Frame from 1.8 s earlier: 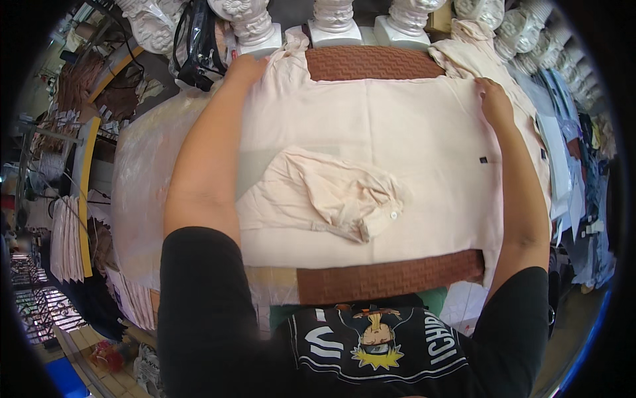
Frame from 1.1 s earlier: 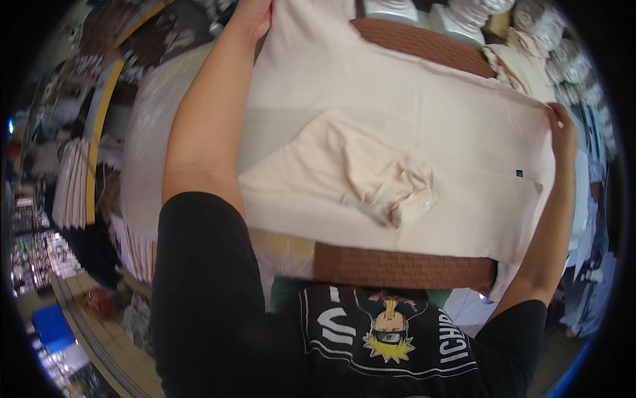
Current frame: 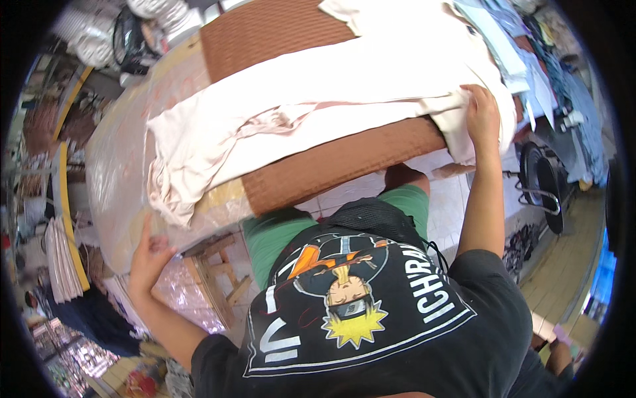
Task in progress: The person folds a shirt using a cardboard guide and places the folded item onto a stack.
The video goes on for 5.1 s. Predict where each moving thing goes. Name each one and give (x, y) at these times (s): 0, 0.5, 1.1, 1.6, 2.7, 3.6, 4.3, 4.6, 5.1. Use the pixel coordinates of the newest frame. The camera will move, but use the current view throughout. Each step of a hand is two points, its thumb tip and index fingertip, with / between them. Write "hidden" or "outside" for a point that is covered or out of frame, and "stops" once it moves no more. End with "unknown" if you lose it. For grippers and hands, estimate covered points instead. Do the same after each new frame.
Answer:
cream long-sleeved shirt: (303, 109) (291, 116) (291, 116) (282, 91) (276, 104) (281, 101) (281, 100) (276, 104) (269, 111)
left hand: (166, 240)/(153, 210) (207, 124)/(184, 114) (169, 124)/(151, 120) (144, 182)/(145, 182) (214, 229)/(175, 196) (225, 202)/(216, 192) (162, 215)/(168, 210) (195, 289)/(197, 283) (232, 197)/(215, 174)
right hand: (469, 95)/(464, 85) (384, 60)/(389, 33) (397, 58)/(402, 31) (182, 170)/(175, 158) (239, 175)/(228, 168) (255, 175)/(245, 168) (265, 171)/(256, 170) (269, 166)/(257, 165) (257, 164)/(243, 156)

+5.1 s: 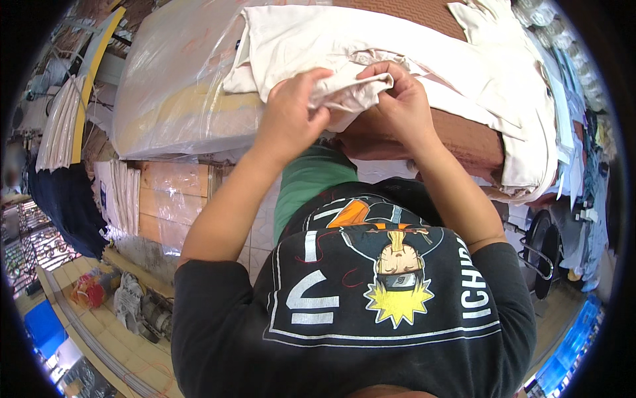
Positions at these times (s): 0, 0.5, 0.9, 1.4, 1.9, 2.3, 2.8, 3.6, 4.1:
cream long-sleeved shirt: (368, 60) (376, 69) (368, 65) (391, 67) (424, 77) stops
left hand: (327, 105)/(325, 73) (309, 67)/(298, 22) (311, 34)/(308, 27) (364, 24)/(363, 9) (422, 70)/(421, 45) (436, 70)/(433, 47) (437, 71)/(434, 46) (514, 118)/(514, 80) unknown
right hand: (369, 88)/(361, 74) (345, 27)/(327, 14) (416, 25)/(430, 34) (480, 55)/(481, 52) (528, 106)/(531, 104) (479, 76)/(491, 57) (522, 95)/(522, 94) (527, 85)/(524, 85) (554, 100)/(549, 97)

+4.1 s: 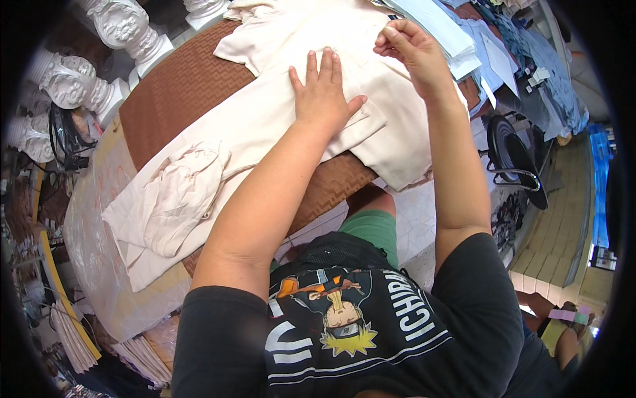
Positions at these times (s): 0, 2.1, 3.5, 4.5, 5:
right hand: (389, 31)/(382, 34) (360, 47)/(355, 48) (492, 128)/(500, 122) (346, 78)/(360, 74) (348, 92)/(360, 76)

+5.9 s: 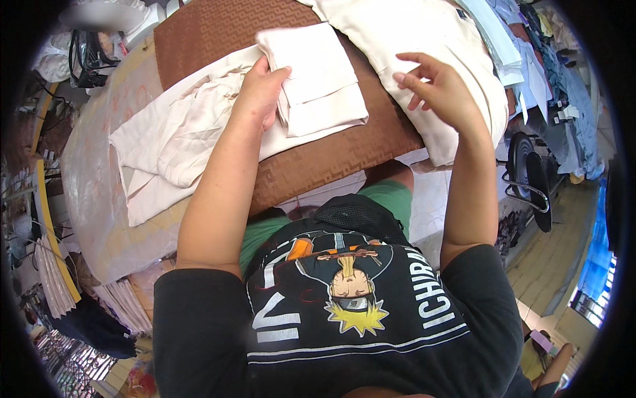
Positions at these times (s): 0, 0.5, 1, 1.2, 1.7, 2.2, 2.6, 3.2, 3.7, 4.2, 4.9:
cream long-sleeved shirt: (224, 117) (262, 115) (245, 107) (242, 117) (244, 111) (246, 118) (246, 118) (245, 110) (219, 112) (252, 117) (228, 116)
left hand: (293, 67)/(288, 55) (269, 89)/(261, 77) (285, 120)/(271, 124) (256, 51)/(244, 51) (264, 41)/(254, 37) (304, 70)/(291, 38) (344, 106)/(327, 64) (358, 122)/(318, 64) (337, 50)/(309, 57) (301, 44)/(288, 49) (315, 59)/(300, 57)
right hand: (396, 77)/(399, 60) (368, 117)/(372, 99) (375, 119)/(376, 112) (346, 128)/(348, 115) (305, 129)/(307, 124) (371, 100)/(374, 99) (367, 89)/(365, 85) (340, 86)/(338, 79) (331, 84)/(334, 78) (308, 87)/(313, 78) (392, 108)/(390, 105)

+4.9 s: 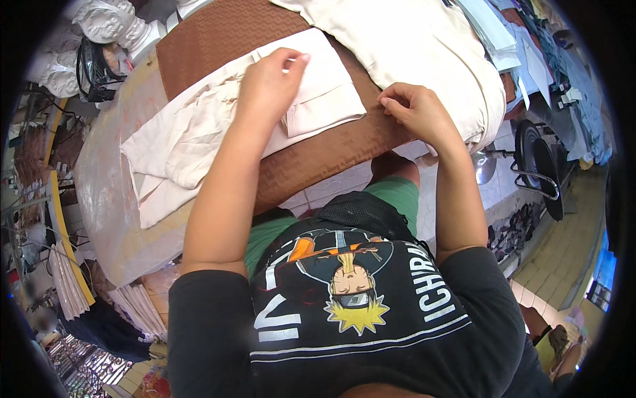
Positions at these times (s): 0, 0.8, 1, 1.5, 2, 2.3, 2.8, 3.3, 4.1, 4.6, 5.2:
cream long-sleeved shirt: (229, 119) (228, 114) (227, 108) (242, 118) (243, 117) (240, 117) (226, 126) (232, 140) (190, 149) stops
left hand: (305, 60)/(292, 60) (287, 120)/(276, 127) (278, 110)/(267, 114) (256, 52)/(246, 48) (257, 50)/(248, 46) (335, 104)/(314, 66) (328, 110)/(312, 80) (346, 134)/(344, 95) (157, 177)/(170, 170) (166, 178)/(177, 179) (165, 180)/(173, 180)
right hand: (384, 101)/(383, 99) (323, 114)/(325, 108) (355, 91)/(360, 87) (298, 135)/(306, 124) (296, 135)/(304, 129) (354, 99)/(368, 103) (362, 74)/(343, 53) (363, 53)/(345, 46) (172, 98)/(176, 95) (162, 94)/(170, 94) (161, 95)/(168, 92)

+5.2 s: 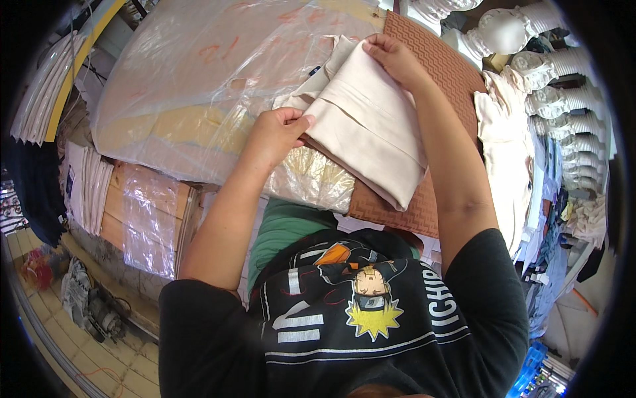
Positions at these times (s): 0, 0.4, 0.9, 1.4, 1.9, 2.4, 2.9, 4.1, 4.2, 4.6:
cream long-sleeved shirt: (363, 121) (354, 119) (361, 122) (370, 125) (370, 125) (370, 125) (367, 123) (391, 112) (437, 121) (477, 228)
left hand: (310, 115)/(306, 120) (295, 109)/(289, 110) (354, 97)/(351, 78) (364, 110)/(368, 87) (350, 104)/(360, 82) (323, 77)/(330, 57) (278, 103)/(261, 102) (299, 62)/(323, 62) (320, 40)/(342, 46) (453, 103)/(437, 79)
right hand: (361, 48)/(361, 51) (352, 47)/(354, 45) (345, 49)/(349, 48) (375, 78)/(375, 60) (363, 161)/(377, 122) (309, 141)/(327, 98) (288, 137)/(305, 98) (401, 114)/(382, 103) (465, 118)/(447, 101) (512, 178)/(496, 155)

